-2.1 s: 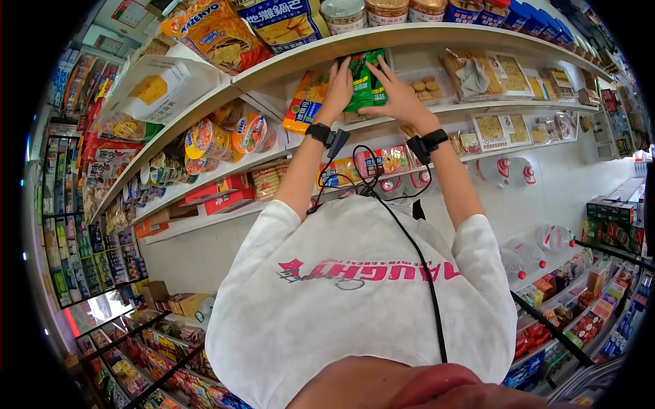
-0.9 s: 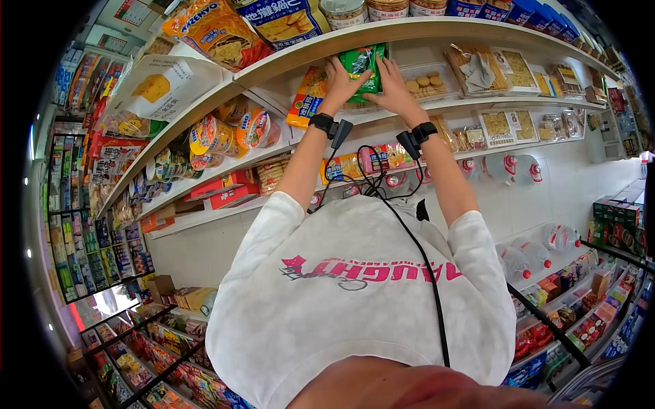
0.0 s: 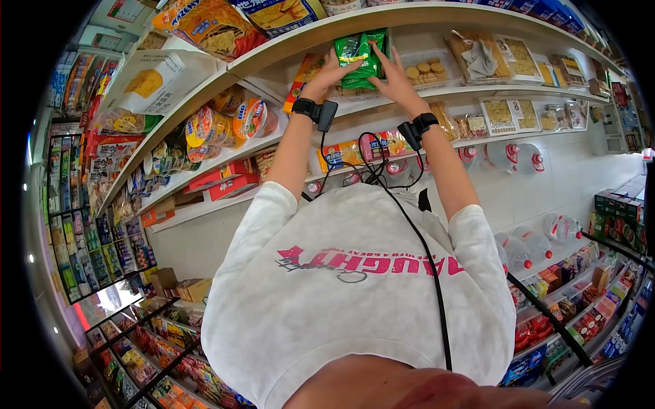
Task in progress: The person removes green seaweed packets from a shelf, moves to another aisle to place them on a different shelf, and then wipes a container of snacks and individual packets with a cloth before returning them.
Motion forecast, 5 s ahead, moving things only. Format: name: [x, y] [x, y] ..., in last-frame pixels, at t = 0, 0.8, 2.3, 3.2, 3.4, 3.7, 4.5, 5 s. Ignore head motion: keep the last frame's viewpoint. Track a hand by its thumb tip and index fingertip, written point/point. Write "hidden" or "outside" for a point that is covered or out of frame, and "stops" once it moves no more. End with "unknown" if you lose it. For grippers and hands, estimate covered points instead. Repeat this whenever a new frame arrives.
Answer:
clear plastic tray of green seaweed packets: [364, 74] [364, 74] [363, 78] [368, 83] [375, 84] [380, 81] [367, 98] [312, 156]
bunch of green seaweed packets: [360, 58] [359, 56] [359, 61] [363, 75] [368, 78] [372, 83] [367, 101] [331, 158]
left hand: [363, 64]/[343, 45] [360, 64]/[341, 41] [365, 77]/[352, 59] [353, 73]/[346, 66] [362, 80]/[351, 66] [372, 92]/[337, 66] [365, 109]/[339, 91] [298, 145]/[311, 138]
right hand: [367, 79]/[375, 44] [372, 77]/[379, 40] [364, 94]/[386, 50] [383, 66]/[384, 58] [392, 70]/[391, 60] [387, 74]/[397, 60] [392, 87]/[394, 73] [341, 148]/[353, 131]

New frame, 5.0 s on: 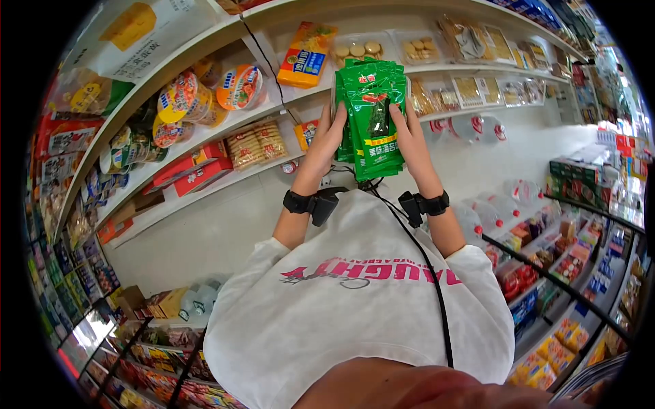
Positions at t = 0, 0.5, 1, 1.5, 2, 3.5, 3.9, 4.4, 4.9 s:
clear plastic tray of green seaweed packets: [366, 115] [411, 145] [460, 176] [453, 178] [434, 168] [440, 163] [428, 146] [359, 106] [314, 86]
bunch of green seaweed packets: [374, 120] [415, 152] [459, 184] [455, 188] [433, 177] [430, 166] [441, 163] [382, 121] [356, 68]
left hand: [341, 104]/[338, 100] [404, 131]/[395, 120] [455, 163]/[451, 145] [447, 175]/[441, 149] [417, 158]/[410, 136] [423, 157]/[417, 132] [428, 150]/[424, 129] [330, 114]/[346, 116] [283, 90]/[301, 87]
right hand: [392, 108]/[395, 94] [438, 147]/[439, 138] [483, 183]/[478, 176] [477, 183]/[467, 176] [457, 171]/[452, 161] [453, 167]/[454, 159] [461, 162]/[455, 151] [405, 111]/[405, 97] [379, 71]/[372, 63]

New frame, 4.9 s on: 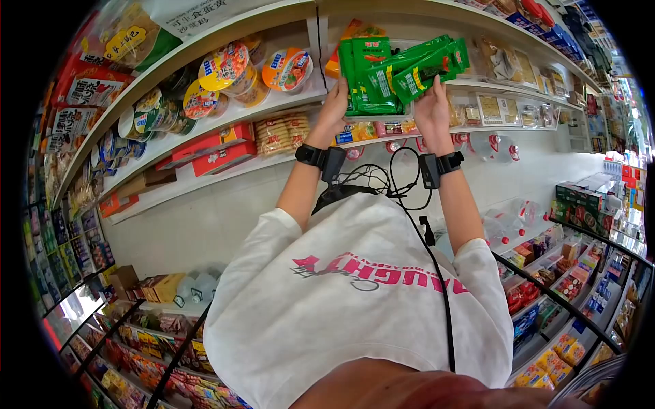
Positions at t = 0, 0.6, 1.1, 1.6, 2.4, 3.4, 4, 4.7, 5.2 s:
clear plastic tray of green seaweed packets: [370, 80] [363, 59] [357, 55] [398, 53] [436, 53] [414, 46] stops
bunch of green seaweed packets: [418, 71] [457, 105] [486, 145] [494, 161] [518, 135] [513, 132] [495, 104] [451, 95] [470, 97]
left hand: [343, 78]/[358, 79] [333, 58]/[342, 61] [328, 52]/[336, 59] [376, 43]/[375, 52] [453, 54]/[458, 36] [437, 54]/[425, 26] [491, 132]/[478, 104] [426, 105]/[420, 100] [451, 127]/[447, 100]
right hand: [439, 77]/[431, 69] [470, 114]/[459, 105] [494, 158]/[489, 146] [501, 172]/[498, 160] [526, 147]/[522, 136] [525, 142]/[520, 132] [510, 106]/[501, 97] [447, 101]/[446, 92] [480, 95]/[477, 84]

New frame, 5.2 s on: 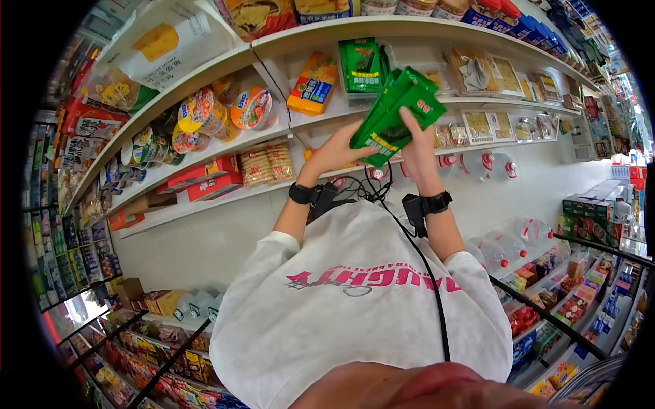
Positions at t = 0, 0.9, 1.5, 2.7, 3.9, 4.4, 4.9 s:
bunch of green seaweed packets: [397, 116] [411, 93] [376, 66] [395, 65] [367, 66] [362, 66] [358, 69]
left hand: [379, 151]/[379, 123] [413, 108]/[401, 99] [364, 68]/[353, 54] [374, 88]/[372, 71] [359, 65]/[348, 50] [350, 62]/[343, 51] [346, 65]/[342, 60]
right hand: [402, 112]/[404, 100] [413, 88]/[410, 80] [374, 60]/[384, 51] [394, 58]/[398, 57] [365, 59]/[366, 47] [356, 59]/[354, 44] [353, 59]/[350, 52]

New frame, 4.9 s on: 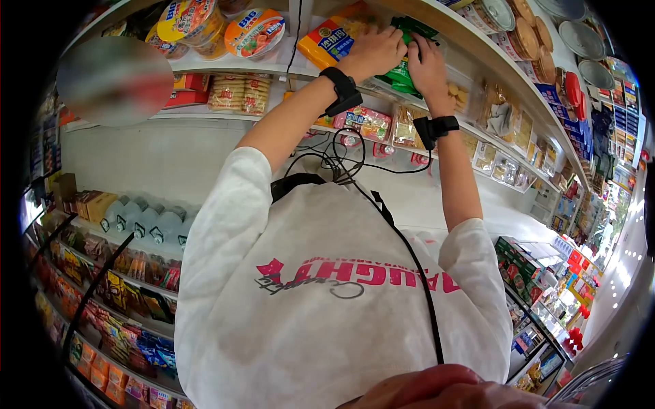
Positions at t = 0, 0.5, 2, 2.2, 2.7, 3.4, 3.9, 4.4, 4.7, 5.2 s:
clear plastic tray of green seaweed packets: [405, 63] [405, 63] [417, 66] [421, 67] [416, 69] [416, 76] [406, 121] [433, 206] [455, 260] [460, 300]
bunch of green seaweed packets: [407, 56] [417, 57] [425, 62] [428, 64] [424, 64] [423, 71] [407, 119] [440, 208] [459, 265] [466, 304]
left hand: [398, 44]/[394, 34] [411, 43]/[406, 33] [432, 63]/[416, 24] [436, 62]/[422, 30] [436, 55]/[421, 30] [421, 60]/[407, 55] [404, 116]/[392, 93] [441, 189]/[439, 187] [464, 248]/[459, 246] [477, 296]/[467, 295]
right hand: [411, 44]/[412, 34] [423, 52]/[443, 33] [413, 98]/[446, 75] [430, 91]/[451, 72] [436, 59]/[456, 45] [439, 88]/[442, 77] [412, 151]/[428, 129] [437, 236]/[451, 223] [452, 287]/[463, 279] [458, 316]/[461, 312]

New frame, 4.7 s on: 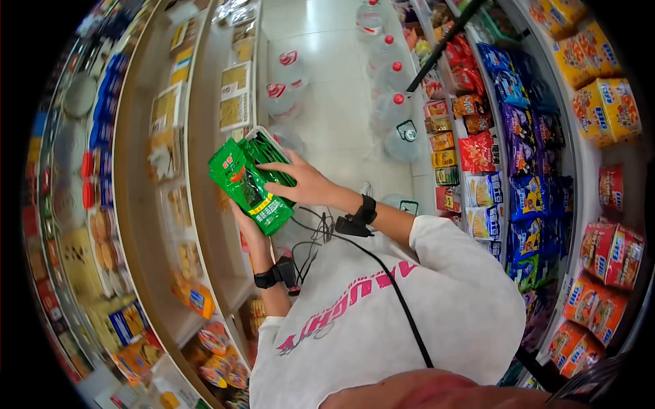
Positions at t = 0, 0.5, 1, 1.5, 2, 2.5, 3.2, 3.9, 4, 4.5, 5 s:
clear plastic tray of green seaweed packets: [260, 174] [351, 72] outside outside outside outside outside outside stops
bunch of green seaweed packets: [249, 186] [342, 72] outside outside outside outside outside outside stops
left hand: [228, 198]/[243, 181] [315, 67]/[334, 71] outside/[324, 3] outside outside outside outside outside outside outside outside
right hand: [269, 192]/[261, 166] [364, 79]/[365, 66] outside outside outside outside outside outside outside outside outside

